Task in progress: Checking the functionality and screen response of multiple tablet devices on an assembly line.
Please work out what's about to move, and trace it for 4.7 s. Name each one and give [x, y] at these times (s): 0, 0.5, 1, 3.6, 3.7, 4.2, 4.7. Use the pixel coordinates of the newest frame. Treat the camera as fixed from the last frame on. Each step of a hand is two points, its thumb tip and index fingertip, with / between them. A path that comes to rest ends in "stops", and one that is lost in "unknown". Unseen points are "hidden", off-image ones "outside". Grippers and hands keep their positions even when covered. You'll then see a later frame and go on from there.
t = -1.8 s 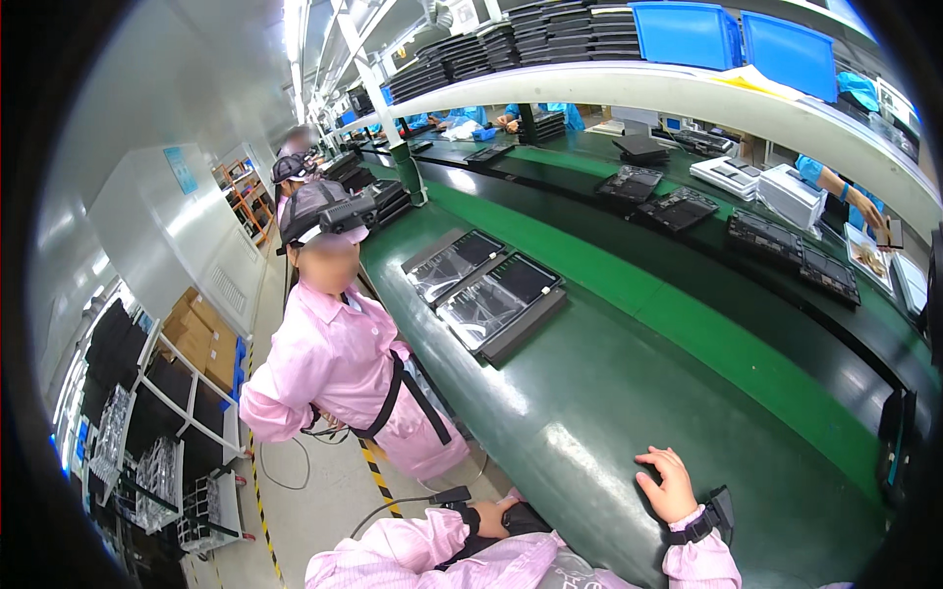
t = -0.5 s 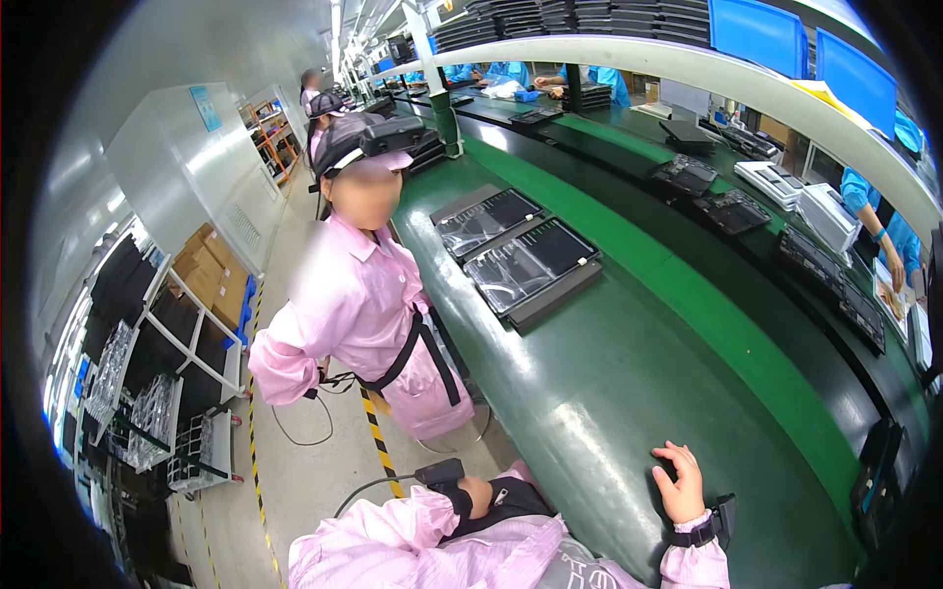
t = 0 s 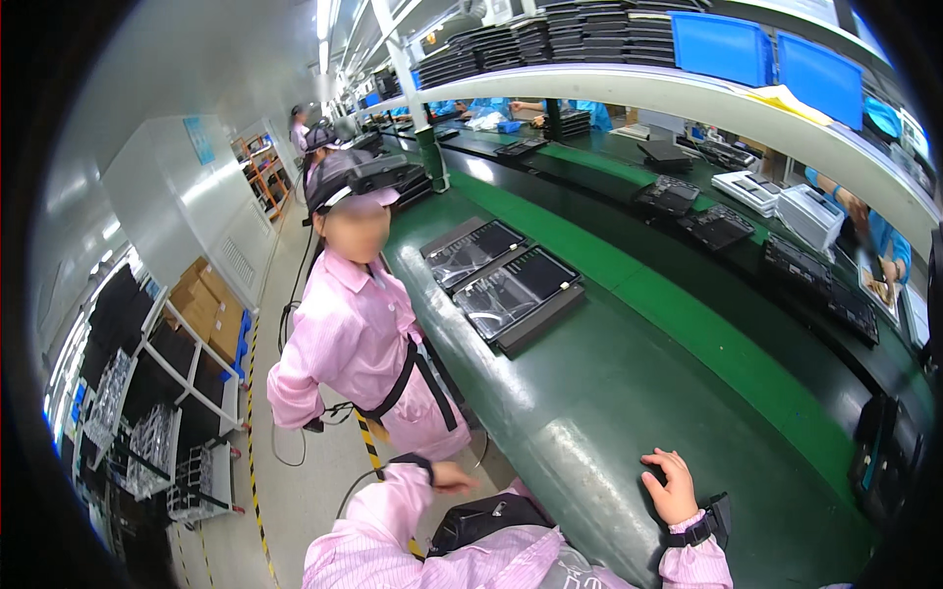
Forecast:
left hand: [478, 485]/[456, 494] [475, 512]/[481, 507] [465, 529]/[460, 541] [439, 570]/[448, 574] [439, 575]/[447, 580] [443, 579]/[446, 588] [440, 580]/[439, 586]
right hand: [643, 477]/[646, 462] [639, 476]/[644, 460] [639, 476]/[643, 461] [868, 420]/[825, 242] [805, 407]/[747, 280] [528, 511]/[520, 482] [537, 506]/[523, 469]

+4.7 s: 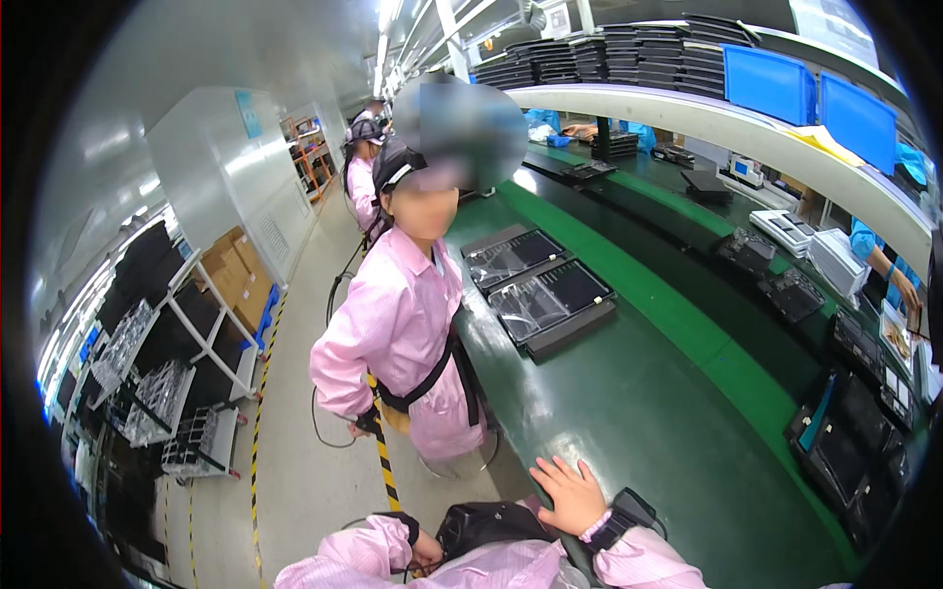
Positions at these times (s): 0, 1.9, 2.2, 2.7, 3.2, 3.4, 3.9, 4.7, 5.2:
looped black cable: hidden [410, 374] [410, 374] [410, 374] [339, 404] [306, 394] [301, 392] [299, 390] [324, 400]
left hand: [428, 572]/[426, 578] [407, 430]/[395, 437] [412, 442]/[416, 445] [416, 456]/[396, 431] [397, 460]/[404, 452] [365, 456]/[378, 461] [361, 446]/[365, 457] [371, 422]/[371, 419] [408, 434]/[414, 432]
right hand: [542, 510]/[535, 472] [426, 431]/[443, 430] [470, 484]/[482, 486] [449, 449]/[480, 430] [386, 474]/[380, 462] [389, 470]/[389, 458] [410, 473]/[409, 462] [412, 446]/[413, 443] [425, 449]/[424, 446]

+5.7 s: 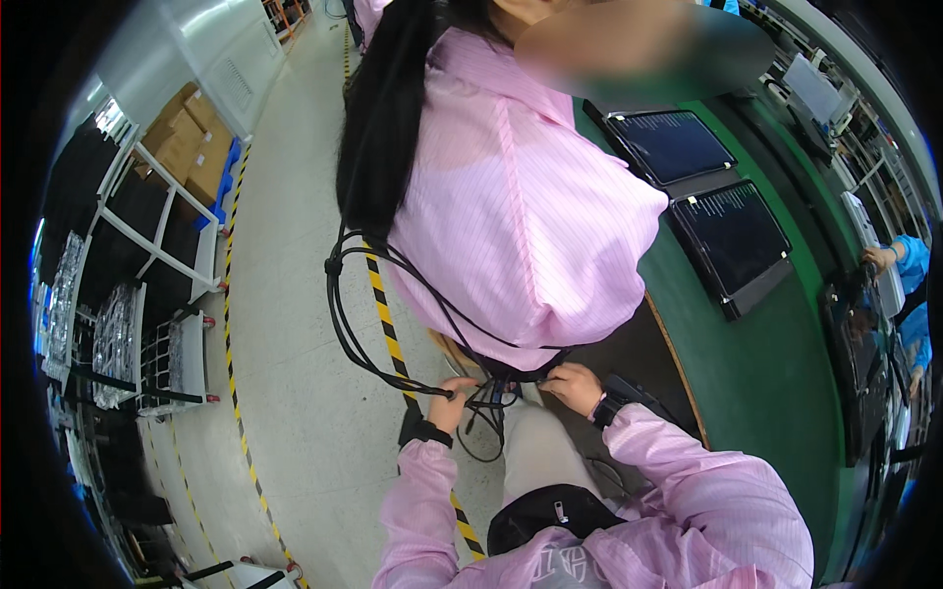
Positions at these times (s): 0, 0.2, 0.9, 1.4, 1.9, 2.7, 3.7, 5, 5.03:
looped black cable: [361, 353] [366, 339] [345, 326] [405, 357] [360, 348] [415, 305] [419, 310] [319, 318] [319, 318]
left hand: [463, 393]/[475, 381] [483, 378]/[482, 371] [447, 351]/[443, 352] [459, 402]/[450, 406] [475, 364]/[480, 366] [524, 364]/[509, 352] [479, 367]/[481, 373] [488, 366]/[489, 368] [488, 366]/[490, 364]
right hand: [547, 391]/[544, 388] [537, 391]/[541, 387] [525, 386]/[528, 373] [508, 370]/[509, 354] [508, 359]/[512, 341] [497, 355]/[507, 331] [516, 407]/[514, 360] [495, 370]/[489, 339] [499, 369]/[491, 340]

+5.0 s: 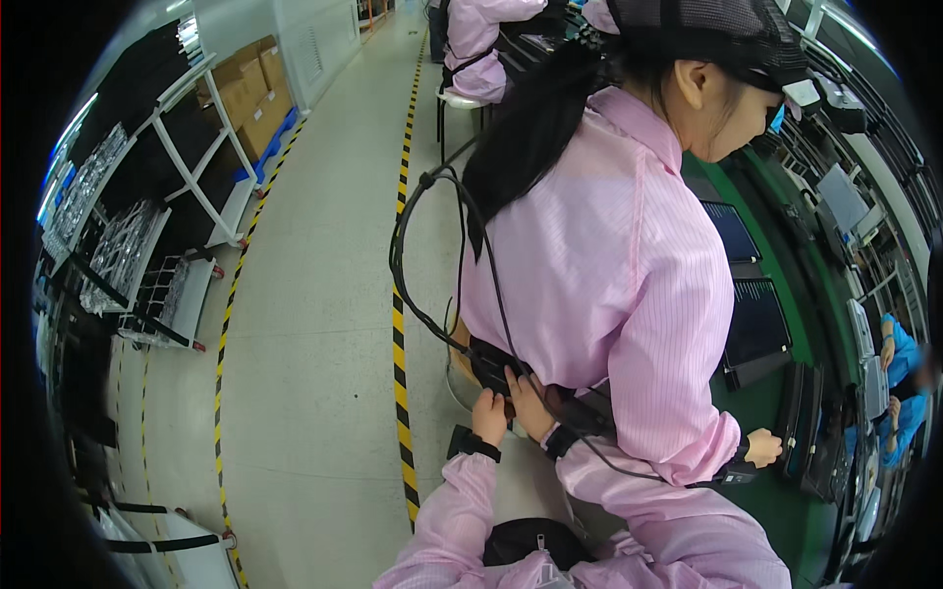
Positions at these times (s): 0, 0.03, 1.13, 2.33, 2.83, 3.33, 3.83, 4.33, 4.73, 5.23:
left hand: [499, 393]/[499, 395] [499, 393]/[500, 392] [481, 375]/[480, 387] [492, 376]/[487, 357] [478, 331]/[476, 309] [668, 155]/[697, 140] [678, 133]/[691, 129] [469, 364]/[468, 367] [466, 366]/[463, 368] [477, 364]/[474, 359]
right hand: [507, 397]/[510, 367] [510, 398]/[511, 369] [549, 395]/[555, 391] [505, 367]/[508, 362] [531, 392]/[533, 387] [522, 396]/[521, 387] [523, 350]/[516, 348] [484, 346]/[477, 339] [467, 339]/[462, 333] [466, 333]/[462, 327]

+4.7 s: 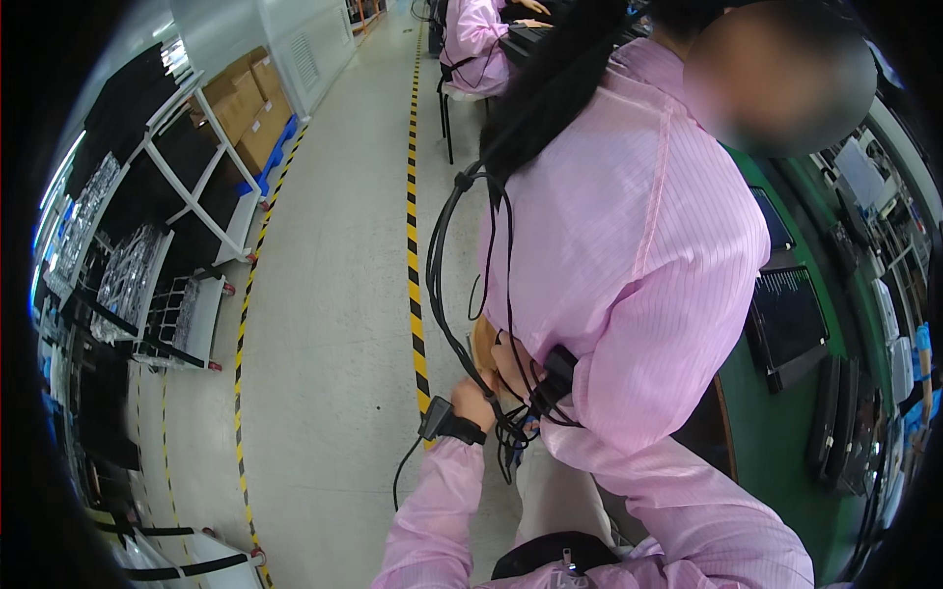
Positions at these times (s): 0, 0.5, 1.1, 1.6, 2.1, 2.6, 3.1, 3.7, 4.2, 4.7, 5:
black tablet with protective film: [835, 419] [835, 419] [835, 419] [835, 419] [832, 413] [833, 428] [810, 494] [786, 514] [770, 503] [772, 509] [788, 512]
black tablet with protective film: [862, 440] [862, 440] [862, 440] [862, 440] [858, 440] [854, 453] [822, 557] [793, 583] stops
dark foam tray: hidden hidden [805, 419] [805, 419] [811, 403] [817, 430] [805, 523] [808, 559] stops
looped black cable: [442, 318] [446, 311] [473, 323] [473, 323] hidden hidden hidden hidden hidden hidden hidden
left hand: [494, 378]/[490, 379] [504, 374]/[501, 369] [505, 518]/[505, 510] [628, 512]/[622, 510] [805, 412]/[801, 393] [813, 425]/[814, 403] [794, 488]/[810, 463] [819, 541]/[843, 511] [833, 510]/[836, 487] [842, 500]/[839, 493] [854, 510]/[855, 500]
right hand: [493, 350]/[487, 344] [491, 343]/[486, 336] [559, 510]/[544, 500] [787, 533]/[801, 515] [856, 495]/[850, 494] [857, 491]/[849, 496] outside [817, 579]/[825, 576] stops

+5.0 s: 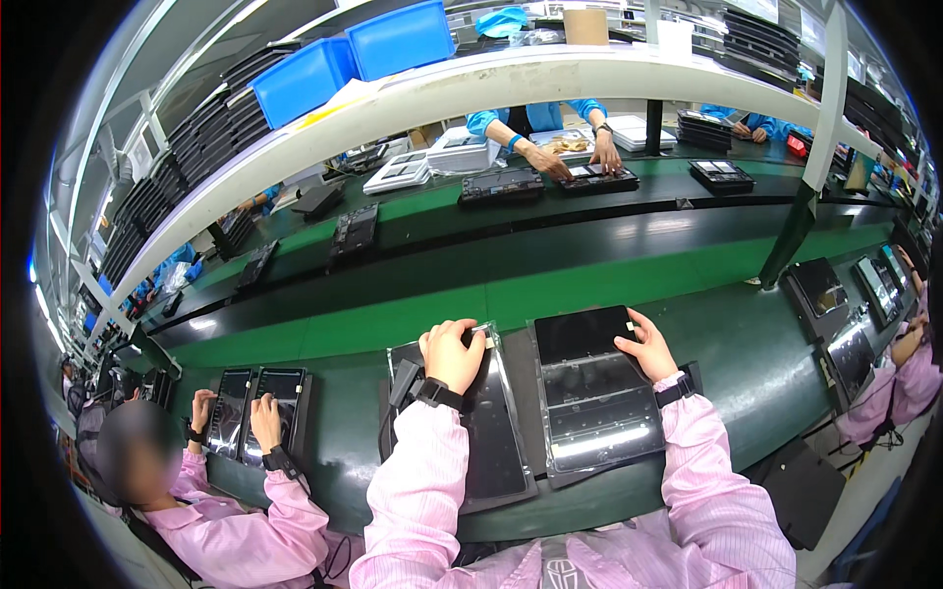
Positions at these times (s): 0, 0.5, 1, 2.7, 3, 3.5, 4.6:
black tablet with protective film: [469, 420] [465, 420] [462, 431] [453, 398] [454, 396] [452, 408] [470, 427]
black tablet with protective film: [598, 389] [598, 389] [597, 389] [571, 405] stops
left hand: [479, 333]/[472, 326] [501, 344]/[483, 321] [496, 360]/[481, 339] [363, 470]/[371, 454] [391, 484]/[385, 462] [405, 490]/[399, 464] [408, 507]/[405, 465]
right hand: [614, 342]/[627, 310] [614, 343]/[624, 312] [613, 343]/[624, 311] [496, 390]/[522, 323] [498, 387]/[521, 313] [488, 410]/[498, 331] [534, 380]/[515, 329]

